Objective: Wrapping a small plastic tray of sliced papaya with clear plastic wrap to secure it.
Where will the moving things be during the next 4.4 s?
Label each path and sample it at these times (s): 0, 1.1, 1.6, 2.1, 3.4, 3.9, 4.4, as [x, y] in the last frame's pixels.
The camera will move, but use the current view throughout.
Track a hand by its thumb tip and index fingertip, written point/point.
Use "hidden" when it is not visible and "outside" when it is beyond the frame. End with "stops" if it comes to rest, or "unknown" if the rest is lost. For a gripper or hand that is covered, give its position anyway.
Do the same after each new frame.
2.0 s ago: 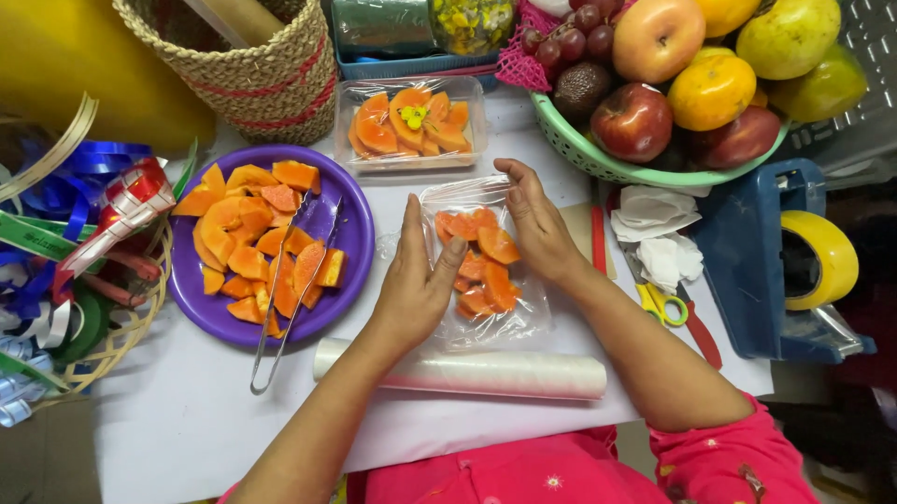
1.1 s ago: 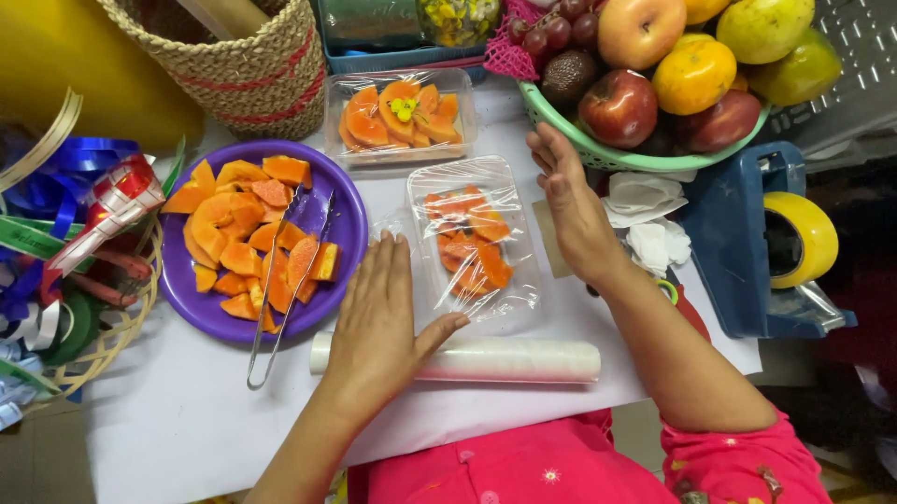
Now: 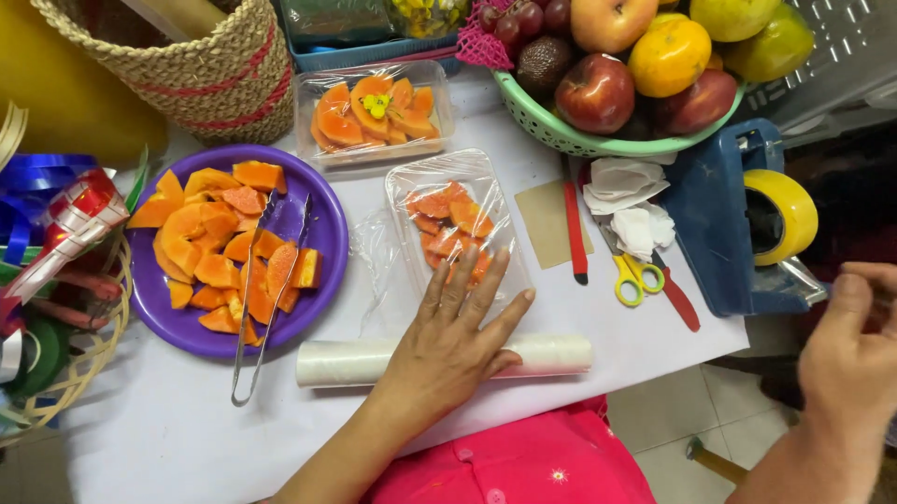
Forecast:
piece of clear tape: hidden [807, 274] [816, 289] [813, 296] [816, 298] [817, 300] [810, 302]
left hand: [519, 356]/[531, 293] [533, 377]/[525, 310] [533, 375]/[525, 308] [530, 373]/[521, 310] stops
right hand: [856, 282]/[847, 269] [821, 275]/[821, 290] [831, 295]/[838, 291] [822, 300]/[861, 291] [817, 300]/[825, 311] [813, 307]/[823, 309] [797, 311]/[811, 308]

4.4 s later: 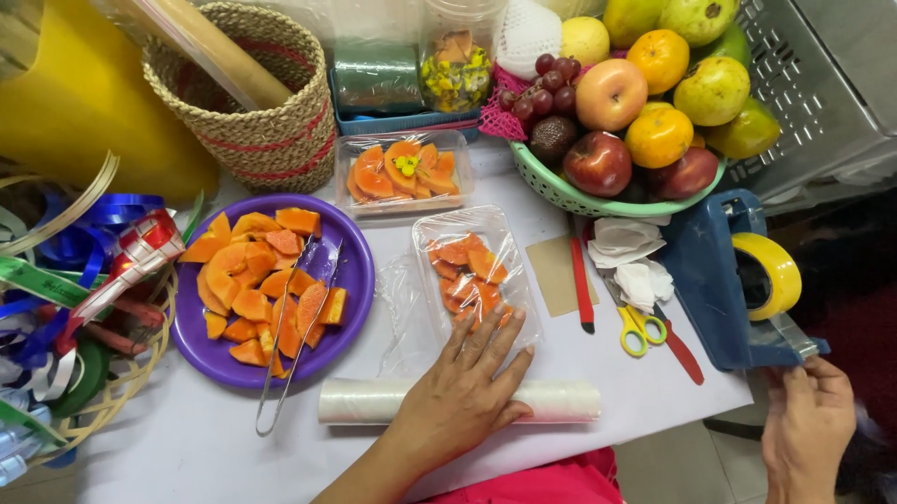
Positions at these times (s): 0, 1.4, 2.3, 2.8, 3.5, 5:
piece of clear tape: [802, 356] [559, 334] [524, 341] [493, 346] [494, 353] hidden
left hand: [533, 410]/[528, 349] [543, 399]/[534, 345] [503, 360]/[492, 341] [447, 351]/[457, 368] [458, 362]/[466, 372] [507, 328]/[513, 311]
right hand: [791, 364]/[803, 361] [567, 330]/[565, 321] [533, 342]/[554, 319] [504, 347]/[513, 344] [511, 350]/[512, 344] [523, 336]/[523, 340]

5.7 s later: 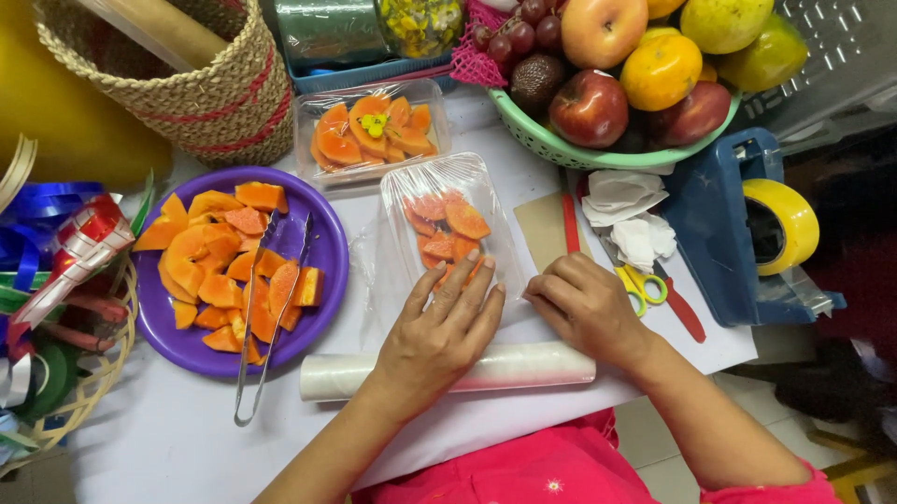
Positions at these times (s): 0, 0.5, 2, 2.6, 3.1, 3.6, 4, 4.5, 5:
piece of clear tape: [516, 298] [516, 292] [539, 309] [526, 320] [528, 343] [531, 366] [539, 385] [536, 395] [488, 303]
left hand: [486, 302]/[501, 291] [490, 316]/[505, 304] [529, 327]/[530, 294] [506, 325]/[507, 323] [498, 332]/[502, 333] [527, 380]/[525, 380] [535, 397]/[534, 396] [531, 406]/[535, 400] [467, 328]/[486, 311]
right hand: [525, 290]/[528, 289] [521, 298]/[514, 290] [551, 324]/[555, 289] [532, 326]/[537, 285] [548, 319]/[550, 301] [540, 375]/[540, 367] [555, 388]/[543, 381] [556, 405]/[542, 393] [560, 302]/[550, 286]

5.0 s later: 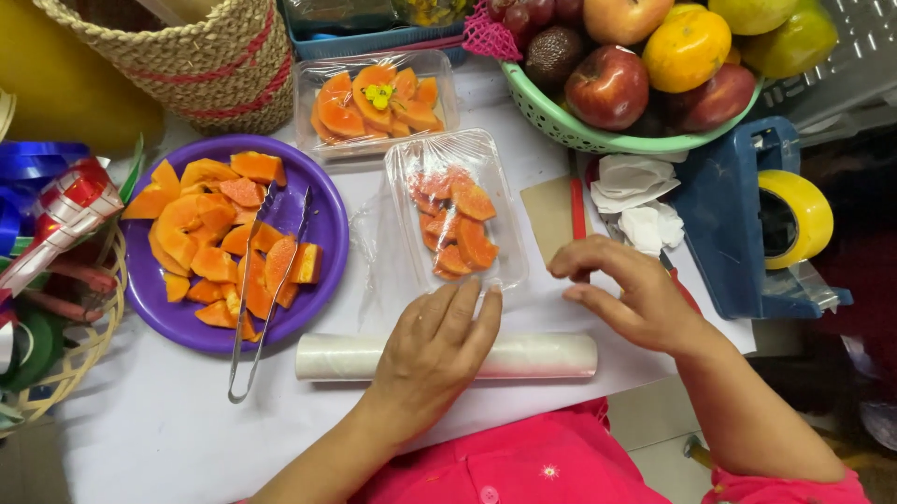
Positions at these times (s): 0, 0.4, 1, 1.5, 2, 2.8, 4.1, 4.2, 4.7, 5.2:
piece of clear tape: [495, 286] [520, 277] [535, 281] [530, 262] [523, 259] hidden hidden hidden hidden hidden
left hand: [472, 310]/[492, 294] [487, 290]/[488, 281] [505, 277]/[532, 245] [499, 278]/[528, 261] [499, 278]/[530, 257] [498, 277]/[533, 254] [492, 275]/[528, 256] [492, 275]/[528, 255] [494, 276]/[524, 257] [496, 283]/[524, 266]
right hand: [568, 288]/[559, 271] [551, 278]/[545, 269] [549, 286]/[545, 270] [545, 260]/[541, 251] [529, 262]/[526, 262] [520, 270]/[519, 269] [508, 265]/[519, 266] [505, 267]/[520, 265] [513, 264]/[517, 252] [540, 244]/[533, 223]

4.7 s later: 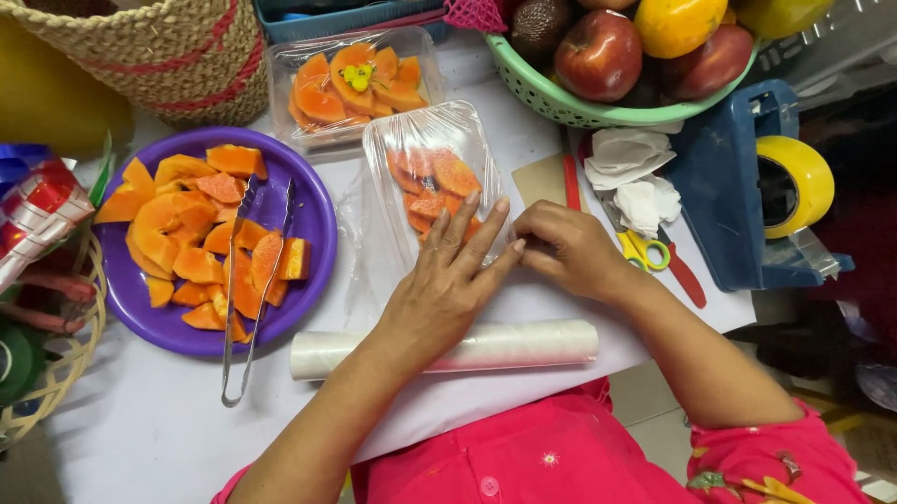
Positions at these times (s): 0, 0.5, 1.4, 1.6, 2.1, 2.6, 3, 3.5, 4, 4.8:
plastic-wrapped clear tray of papaya slices: [436, 190] [436, 197] [442, 213] [444, 214] [442, 221] [450, 226] [447, 232] [446, 236] [449, 232] [453, 233]
left hand: [490, 263]/[520, 242] [493, 270]/[521, 251] [503, 310]/[525, 271] [500, 305]/[528, 270] [524, 309]/[542, 278] [447, 182]/[442, 106] [450, 170]/[446, 103] [460, 154]/[461, 133] [462, 142]/[465, 136] [458, 147]/[458, 143]
right hand: [509, 250]/[512, 237] [536, 227]/[528, 205] [472, 114]/[458, 117] [476, 111]/[463, 124] [462, 134]/[461, 138] [474, 116]/[469, 126] [473, 129]/[474, 138] [476, 134]/[471, 144] [582, 206]/[567, 199] [830, 243]/[811, 241]

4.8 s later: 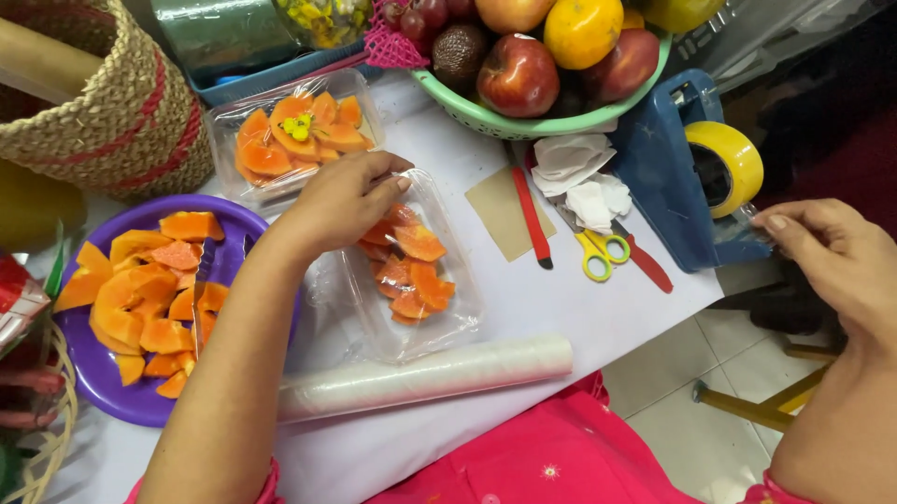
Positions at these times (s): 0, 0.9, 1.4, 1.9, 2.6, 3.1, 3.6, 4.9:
piece of clear tape: [751, 214] [775, 234] [773, 236] [778, 239] [772, 232] [469, 193] [466, 197] [461, 199]
left hand: [402, 182]/[405, 176] [401, 184]/[407, 172] [398, 185]/[408, 172] [402, 185]/[407, 172] [394, 183]/[404, 177] [409, 181]/[417, 179] [403, 162]/[411, 145] [451, 200]/[455, 202]
right hand: [773, 217]/[756, 217] [785, 237]/[785, 224] [788, 242]/[811, 222] [785, 250]/[810, 236] [791, 225]/[835, 202] [479, 190]/[469, 149] [480, 191]/[470, 130] [463, 207]/[460, 152]

